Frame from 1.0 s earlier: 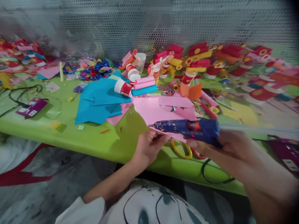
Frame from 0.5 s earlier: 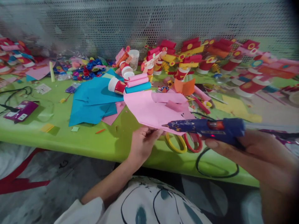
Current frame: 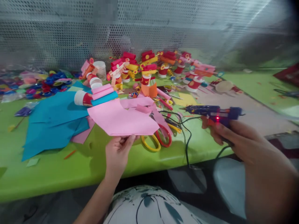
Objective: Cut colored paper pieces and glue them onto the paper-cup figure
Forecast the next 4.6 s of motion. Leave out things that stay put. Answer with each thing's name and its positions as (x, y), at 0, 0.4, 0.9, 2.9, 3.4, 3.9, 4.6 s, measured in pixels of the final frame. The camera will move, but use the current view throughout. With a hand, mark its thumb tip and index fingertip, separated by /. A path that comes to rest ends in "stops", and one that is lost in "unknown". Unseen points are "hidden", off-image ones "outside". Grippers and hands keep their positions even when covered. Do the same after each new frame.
blue hot glue gun: (219, 115) (194, 117) (192, 119) stops
pink paper sheet: (121, 119) (119, 120) (126, 118) (131, 123) (129, 124) (131, 124) (133, 120)
left hand: (136, 134)/(134, 134) (134, 134)/(132, 131) (132, 132)/(129, 130) (137, 134)/(133, 135) (131, 135)/(129, 132) (129, 134)/(131, 135) (119, 133)/(127, 137)
right hand: (212, 123)/(212, 132) (193, 121)/(195, 115) (148, 143)/(147, 138) (150, 136)/(154, 139) (149, 136)/(152, 136) (146, 136)/(149, 138) (146, 135)/(149, 136)

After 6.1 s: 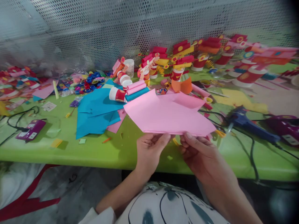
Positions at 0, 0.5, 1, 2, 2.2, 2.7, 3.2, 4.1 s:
pink paper sheet: (167, 116) (167, 116) (165, 116) (162, 120) (162, 120) (164, 121) (167, 114) (164, 115)
left hand: (172, 133)/(169, 130) (175, 135)/(174, 133) (167, 132)/(165, 131) (165, 134)/(164, 133) (168, 135)/(166, 134) (169, 137)/(167, 136) (157, 135)/(159, 139) (166, 138)/(165, 142)
right hand: (184, 133)/(186, 136) (178, 136)/(181, 139) (184, 134)/(186, 137) (176, 136)/(177, 136) (176, 135)/(177, 135) (178, 135)/(179, 137) stops

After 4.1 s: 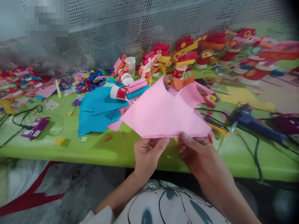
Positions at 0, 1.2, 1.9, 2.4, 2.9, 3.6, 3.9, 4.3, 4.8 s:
blue hot glue gun: (251, 121) (251, 121) (251, 121) (251, 121) (251, 121) (251, 121) (251, 121) (251, 121) (257, 122)
pink paper sheet: (166, 113) (164, 118) (171, 114) (169, 112) (169, 106) (166, 115) (168, 116) (165, 108) (159, 108)
left hand: (168, 136)/(167, 141) (162, 132)/(160, 132) (151, 130)/(151, 134) (174, 134)/(173, 133) (164, 128)/(163, 132) (164, 128)/(160, 130) (165, 130)/(159, 131) (165, 130)/(160, 130) (156, 125)/(151, 125)
right hand: (181, 134)/(183, 137) (183, 139)/(184, 131) (184, 134)/(184, 134) unknown

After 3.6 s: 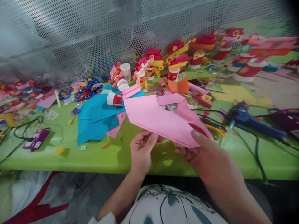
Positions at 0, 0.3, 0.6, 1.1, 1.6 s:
pink paper sheet: (159, 119) (161, 120) (158, 113) (153, 113) (146, 112)
scissors with red and yellow handles: (197, 131) (197, 131) (197, 131) (197, 131) (190, 137)
left hand: (157, 133)/(155, 134) (159, 135)/(154, 136) (160, 134)/(155, 134) (150, 130)/(146, 130) (146, 130)/(143, 131)
right hand: (188, 129)/(183, 126) (199, 127)/(190, 130) (238, 142)/(236, 142) (285, 131)/(275, 129) (184, 140)/(185, 134)

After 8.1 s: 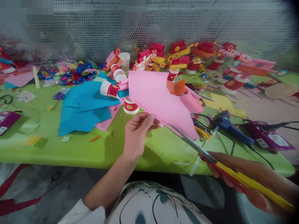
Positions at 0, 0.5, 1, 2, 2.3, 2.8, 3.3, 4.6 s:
pink paper sheet: (161, 103) (161, 103) (160, 101) (164, 101) (163, 103) (165, 104) (168, 103) (183, 104)
scissors with red and yellow handles: hidden (223, 168) (221, 168) (219, 167) (216, 164) (210, 160) (204, 156) hidden
left hand: (156, 114)/(154, 117) (156, 114)/(154, 118) (155, 113)/(153, 117) (157, 114)/(156, 118) (159, 115)/(156, 120) (161, 115)/(159, 119) (162, 115)/(160, 119) (170, 122)/(160, 109)

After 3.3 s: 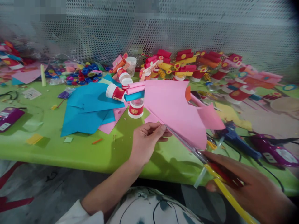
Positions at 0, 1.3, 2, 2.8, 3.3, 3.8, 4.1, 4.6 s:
pink paper sheet: (178, 112) (194, 113) (207, 117) (168, 127) (177, 129) (198, 112) (188, 107) (188, 107)
scissors with red and yellow handles: (210, 168) hidden (198, 157) (200, 159) (203, 160) (211, 142) (209, 141) (204, 148)
thin rolled pink paper strip: hidden hidden hidden (187, 152) (187, 154) (179, 142) (178, 142) (167, 129)
left hand: (170, 123)/(167, 126) (178, 131)/(166, 115) (184, 135)/(166, 112) (175, 141)/(171, 132) (181, 140)/(176, 134) (184, 138)/(172, 123) (179, 131)/(167, 124) (167, 123)/(156, 117)

